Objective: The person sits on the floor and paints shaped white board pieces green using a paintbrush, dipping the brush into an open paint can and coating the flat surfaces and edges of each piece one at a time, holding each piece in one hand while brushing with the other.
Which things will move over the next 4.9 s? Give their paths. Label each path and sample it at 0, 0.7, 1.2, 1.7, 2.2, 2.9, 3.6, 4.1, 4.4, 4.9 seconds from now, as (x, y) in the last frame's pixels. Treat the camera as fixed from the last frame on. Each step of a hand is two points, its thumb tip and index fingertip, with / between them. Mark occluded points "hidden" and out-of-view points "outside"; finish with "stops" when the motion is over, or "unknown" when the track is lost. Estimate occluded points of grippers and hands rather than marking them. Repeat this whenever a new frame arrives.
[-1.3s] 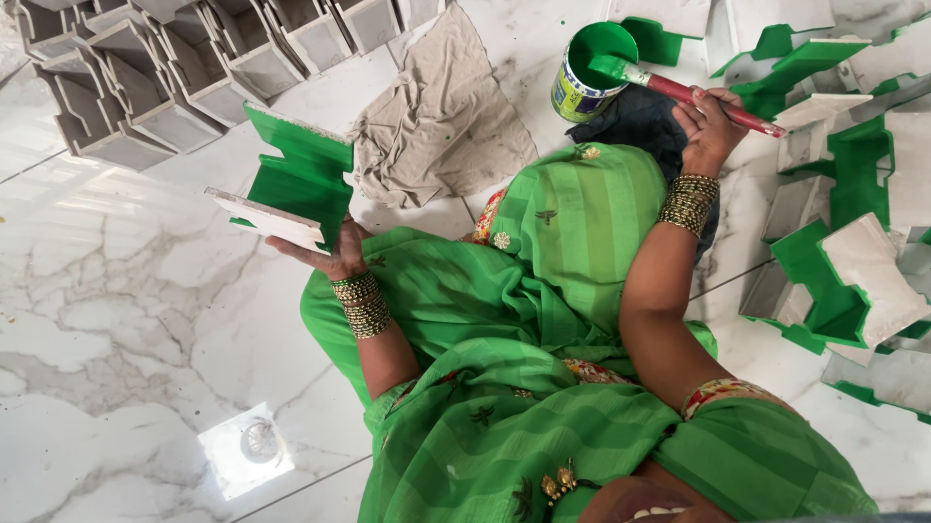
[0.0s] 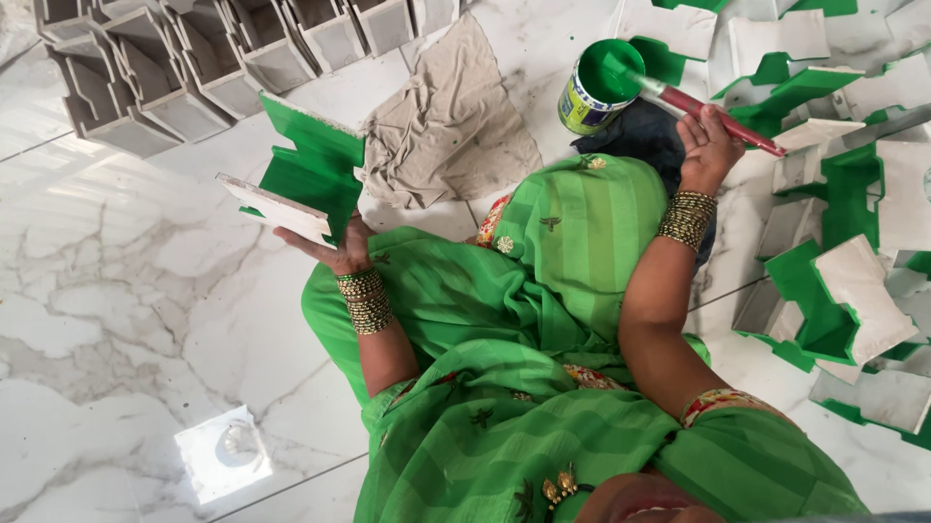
white and green shaped board piece: (300, 177) (382, 147) (413, 146) (423, 154) (426, 157) (427, 153) (433, 157) stops
red-handled paintbrush: (694, 108) (648, 74) (638, 96) (632, 101) (631, 93) (637, 102) (642, 90) (645, 85) (643, 100) (650, 99)
left hand: (276, 233)/(289, 186) (321, 187)/(342, 161) (349, 165)/(366, 158) (357, 166)/(375, 161) (362, 166)/(381, 159) stops
right hand: (710, 99)/(714, 100) (687, 68)/(670, 61) (621, 92)/(626, 86) (620, 98)/(622, 94) (613, 91)/(617, 87) (617, 99)/(625, 90) (613, 89)/(622, 81) (620, 84)/(635, 74) (616, 102)/(624, 92) (624, 95)/(636, 92)

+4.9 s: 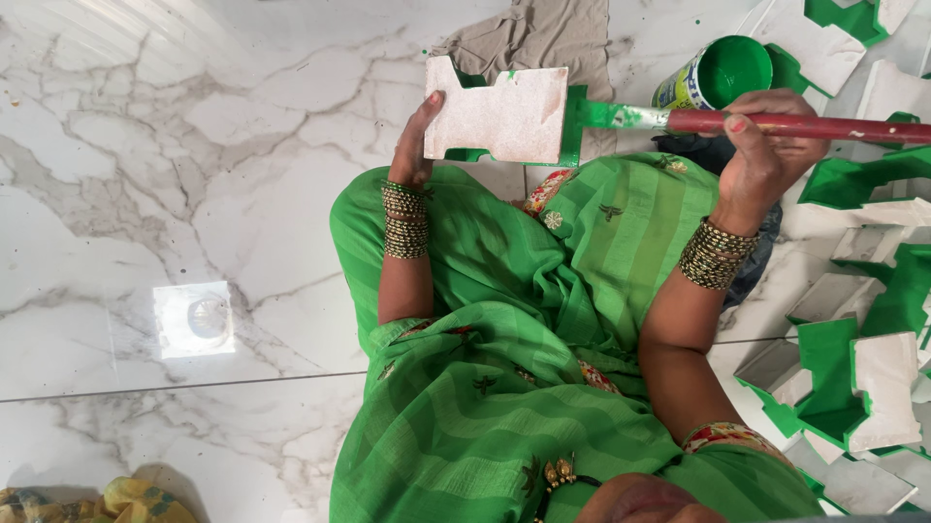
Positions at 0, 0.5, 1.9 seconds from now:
white and green shaped board piece: (502, 113) (499, 110) (479, 75)
red-handled paintbrush: (762, 125) (759, 137) (774, 141)
left hand: (433, 98)/(449, 94) (428, 96)/(448, 91) (409, 94)/(431, 77)
right hand: (737, 111)/(749, 113) (731, 126)/(743, 120) (773, 141)/(789, 126)

